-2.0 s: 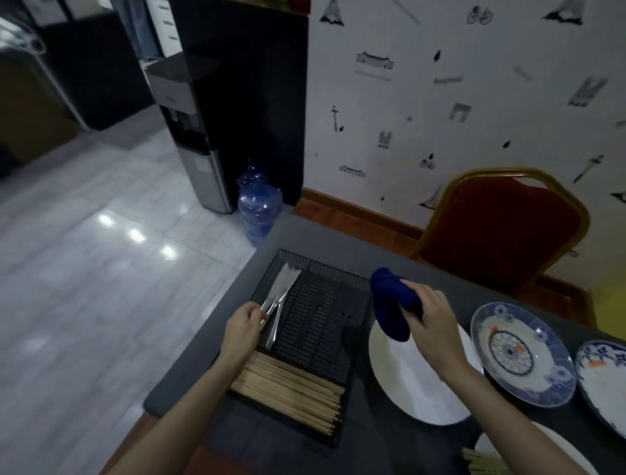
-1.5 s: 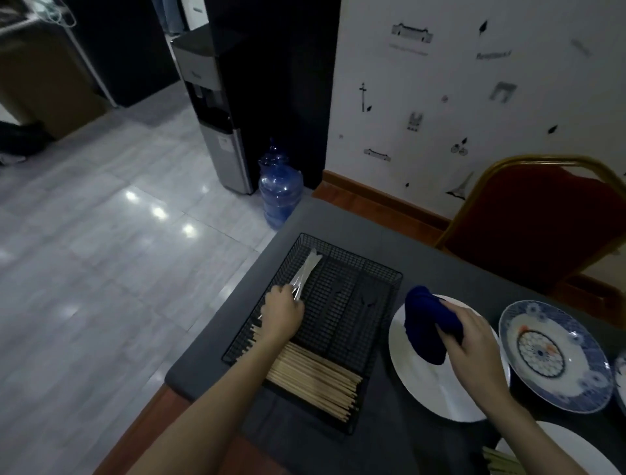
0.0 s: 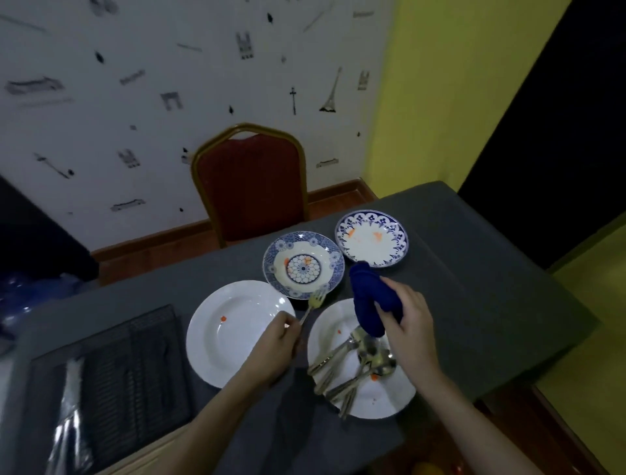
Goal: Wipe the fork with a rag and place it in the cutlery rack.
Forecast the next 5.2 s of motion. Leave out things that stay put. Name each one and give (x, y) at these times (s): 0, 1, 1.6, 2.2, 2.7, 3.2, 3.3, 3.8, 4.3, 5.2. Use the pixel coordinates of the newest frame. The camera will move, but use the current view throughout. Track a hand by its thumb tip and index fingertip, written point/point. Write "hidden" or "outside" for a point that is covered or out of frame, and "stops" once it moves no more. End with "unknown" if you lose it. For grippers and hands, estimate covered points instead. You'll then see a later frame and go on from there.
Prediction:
blue rag: (372, 298) (173, 324) (202, 293) (241, 288) (184, 297) (167, 300) (177, 293) (236, 290) (197, 297) (187, 341)
steel fork: (308, 309) (167, 354) (174, 335) (145, 325) (167, 328) (158, 332) (163, 330) (165, 331) (182, 330) (106, 386)
left hand: (298, 321)/(301, 333) (146, 363)/(166, 369) (158, 349)/(174, 354) (122, 357)/(141, 366) (156, 344)/(170, 350) (142, 344)/(162, 347) (146, 345)/(167, 348) (142, 358)/(171, 360) (165, 339)/(184, 342) (106, 407)/(116, 407)
right hand: (379, 305)/(379, 276) (198, 337)/(170, 316) (227, 308)/(202, 287) (258, 294)/(240, 273) (212, 318)/(182, 289) (193, 312)/(162, 296) (202, 307)/(170, 292) (251, 293)/(233, 273) (216, 317)/(192, 293) (190, 329)/(179, 317)

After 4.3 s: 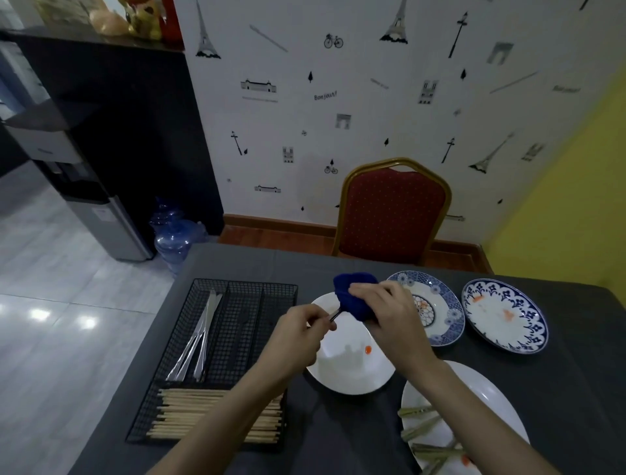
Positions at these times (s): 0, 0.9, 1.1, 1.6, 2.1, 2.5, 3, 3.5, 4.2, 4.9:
blue rag: (353, 294) (322, 325) (332, 330) (423, 343) (575, 447) (534, 394) (363, 307) (337, 285) (342, 290) (382, 293)
steel fork: (335, 314) (238, 325) (239, 332) stops
steel fork: hidden hidden hidden hidden hidden (426, 376) (356, 334) (318, 308) (325, 311) (329, 284)
left hand: (325, 315)/(336, 325) (234, 341)/(240, 346) (237, 345)/(237, 347) (363, 336)/(367, 335) (419, 400)/(420, 399) (411, 380)/(410, 389) (345, 332)/(359, 348) (301, 318)/(315, 329) (311, 314)/(326, 328) (308, 309)/(322, 321)
right hand: (359, 318)/(353, 288) (328, 316)/(324, 302) (339, 324)/(334, 308) (436, 342)/(433, 323) (591, 450)/(598, 428) (549, 398)/(555, 374) (375, 336)/(364, 302) (343, 297)/(338, 268) (346, 316)/(341, 286) (391, 290)/(385, 273)

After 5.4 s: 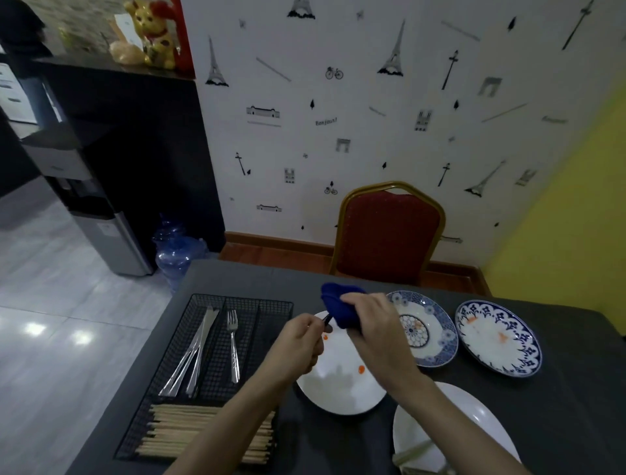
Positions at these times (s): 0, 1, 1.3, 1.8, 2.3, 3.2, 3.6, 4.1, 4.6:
blue rag: (340, 303) (336, 292) (343, 289) (334, 290) (337, 292) (338, 292) (350, 299) (332, 339) (366, 350)
steel fork: (327, 319) (318, 314) (323, 316) (319, 311) (319, 315) (322, 313) (324, 321) (229, 341) (227, 346)
left hand: (318, 320)/(330, 334) (305, 314)/(318, 331) (309, 315)/(322, 333) (308, 311)/(322, 326) (305, 315)/(318, 331) (308, 312)/(321, 327) (310, 321)/(321, 338) (228, 354)/(230, 364) (265, 347)/(269, 343)
right hand: (350, 328)/(344, 300) (344, 315)/(338, 288) (352, 315)/(345, 288) (345, 317)/(337, 288) (346, 318)/(338, 290) (348, 318)/(338, 289) (360, 319)/(350, 293) (342, 330)/(340, 315) (374, 346)/(373, 332)

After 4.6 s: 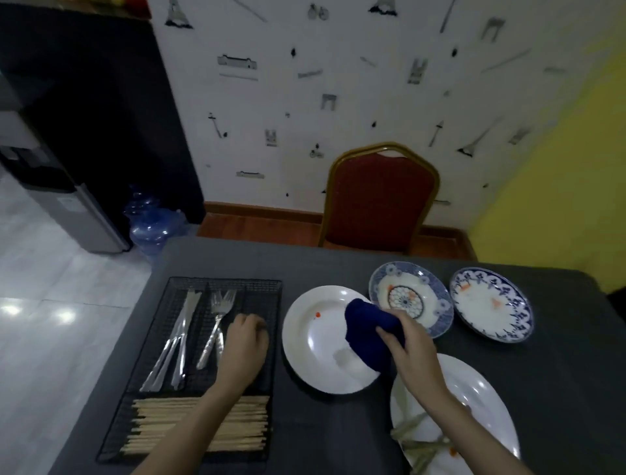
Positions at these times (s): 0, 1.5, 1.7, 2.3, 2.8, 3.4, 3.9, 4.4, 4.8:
blue rag: (370, 333) (498, 409) (490, 363) (384, 334) (370, 323) (376, 310) (373, 300) (408, 304) (359, 297)
steel fork: hidden (420, 384) (425, 383) (368, 359) (363, 347) (359, 334) (353, 326) (358, 323) (346, 324)
left hand: (260, 332)/(264, 326) (405, 384)/(403, 384) (416, 385)/(415, 401) (363, 352)/(370, 368) (358, 343)/(366, 360) (349, 336)/(362, 348) (339, 330)/(352, 342) (335, 337)/(348, 355) (340, 332)/(348, 344)
right hand: (378, 328)/(377, 314) (502, 396)/(511, 383) (492, 398)/(501, 354) (376, 353)/(378, 314) (376, 345)/(369, 314) (380, 337)/(370, 307) (379, 327)/(370, 297) (419, 303)/(413, 276) (365, 322)/(356, 293)

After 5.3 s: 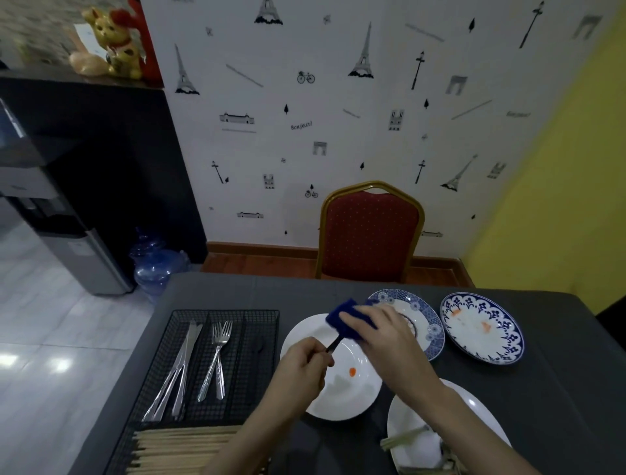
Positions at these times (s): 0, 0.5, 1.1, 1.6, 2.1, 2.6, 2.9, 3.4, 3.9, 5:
blue rag: (348, 319) (329, 300) (306, 334) (435, 377) (523, 434) (384, 316) (332, 308) (339, 310) (346, 310) (346, 300)
steel fork: (334, 344) (261, 332) (227, 353) (230, 362) stops
steel fork: (409, 436) (409, 436) (409, 436) (409, 436) (420, 421) (361, 340) (323, 337) (328, 335) (330, 331) (337, 328)
left hand: (321, 356)/(329, 366) (244, 360)/(252, 370) (218, 381)/(218, 375) (390, 392)/(390, 394) (412, 422)/(408, 422) (353, 350)/(365, 356) (312, 345)/(326, 353) (317, 342)/(331, 350) (320, 336)/(334, 346) (329, 333)/(336, 344)
right hand: (358, 342)/(346, 311) (341, 307)/(333, 284) (316, 339)/(308, 313) (447, 386)/(447, 357) (537, 447)/(540, 414) (389, 332)/(390, 299) (340, 329)/(332, 303) (348, 326)/(340, 302) (354, 326)/(346, 300) (359, 322)/(349, 295)

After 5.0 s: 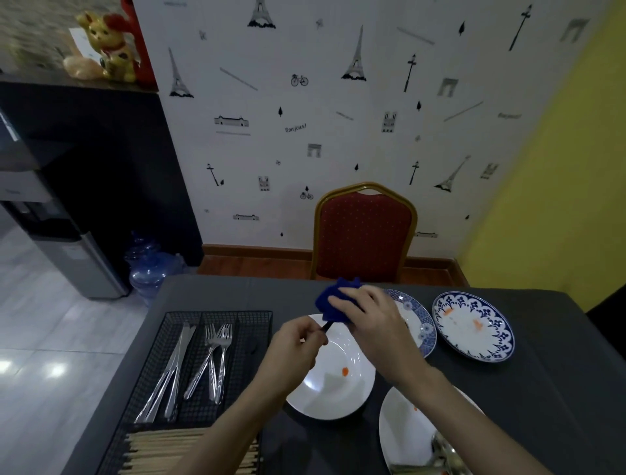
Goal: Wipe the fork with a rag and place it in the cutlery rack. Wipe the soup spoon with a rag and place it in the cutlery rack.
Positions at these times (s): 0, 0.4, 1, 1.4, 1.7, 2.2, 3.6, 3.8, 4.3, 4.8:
blue rag: (335, 300) (352, 301) (344, 295) (338, 304) (344, 306) (301, 337) (506, 409) (457, 363) (451, 385) (366, 300)
steel fork: (326, 327) (330, 327) (330, 321) (320, 321) (248, 318) (206, 358) hidden hidden hidden hidden
steel soup spoon: hidden hidden hidden hidden hidden hidden (418, 429) (390, 404) (393, 419) (348, 328)
steel soup spoon: hidden hidden hidden hidden hidden hidden (425, 434) (394, 416) (401, 431) (396, 439)
left hand: (318, 332)/(325, 343) (316, 338)/(322, 349) (324, 325)/(334, 337) (311, 326)/(324, 337) (238, 328)/(251, 334) (205, 380)/(208, 388) (407, 422)/(398, 433) (377, 403)/(371, 416) (377, 406)/(372, 415) (335, 334)/(337, 353)
right hand: (348, 321)/(338, 295) (362, 308)/(354, 285) (350, 315)/(343, 289) (347, 328)/(335, 299) (354, 313)/(349, 289) (311, 338)/(303, 317) (518, 422)/(522, 390) (468, 372)/(469, 345) (463, 391)/(461, 362) (371, 314)/(375, 279)

